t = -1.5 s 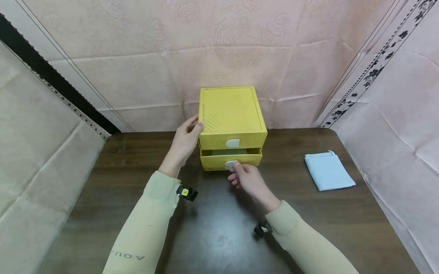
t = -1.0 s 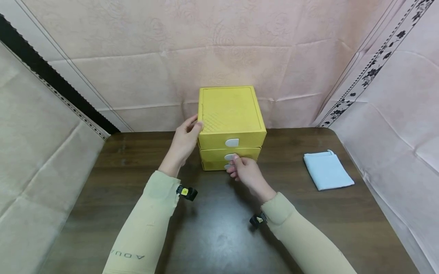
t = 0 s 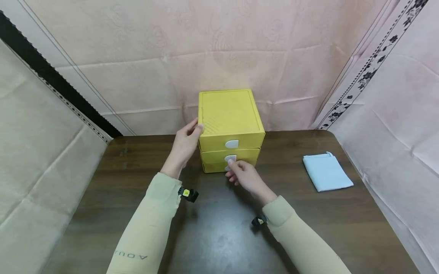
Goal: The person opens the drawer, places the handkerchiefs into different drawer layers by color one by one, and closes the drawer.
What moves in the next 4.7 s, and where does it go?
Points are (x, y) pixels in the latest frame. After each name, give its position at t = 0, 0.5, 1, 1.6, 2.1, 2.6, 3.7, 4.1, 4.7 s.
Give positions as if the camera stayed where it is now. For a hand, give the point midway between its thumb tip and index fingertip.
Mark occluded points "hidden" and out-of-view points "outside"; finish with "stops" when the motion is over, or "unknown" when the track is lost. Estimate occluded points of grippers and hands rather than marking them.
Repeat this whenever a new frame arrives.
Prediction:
yellow drawer with white handle: (224, 167) (229, 167) (228, 167) (229, 167) (229, 167) (229, 167) (231, 186) (231, 190) (231, 191)
right hand: (227, 165) (231, 171) (229, 170) (229, 170) (229, 171) (229, 172) (231, 205) (231, 212) (232, 214)

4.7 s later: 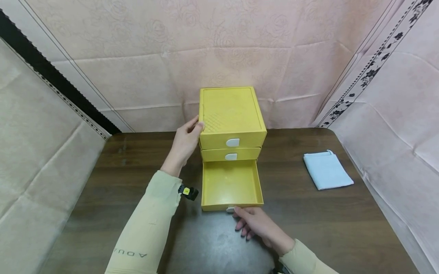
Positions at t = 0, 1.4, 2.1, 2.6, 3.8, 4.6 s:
folded light blue handkerchief: (328, 170) (328, 170) (325, 169) (323, 170) (320, 169) (282, 173)
right hand: (232, 213) (305, 169) (335, 164) (332, 173) (330, 169) (287, 167)

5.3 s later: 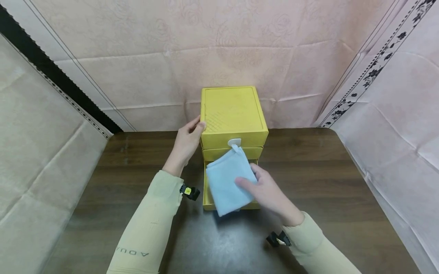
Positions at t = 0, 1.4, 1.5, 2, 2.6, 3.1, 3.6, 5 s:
yellow drawer with white handle: (209, 198) (209, 198) (209, 198) (209, 198) (209, 198) (209, 198) (209, 198) (233, 182)
right hand: (237, 176) (244, 176) (244, 177) (243, 179) (240, 181) (246, 199) (240, 224) (233, 194)

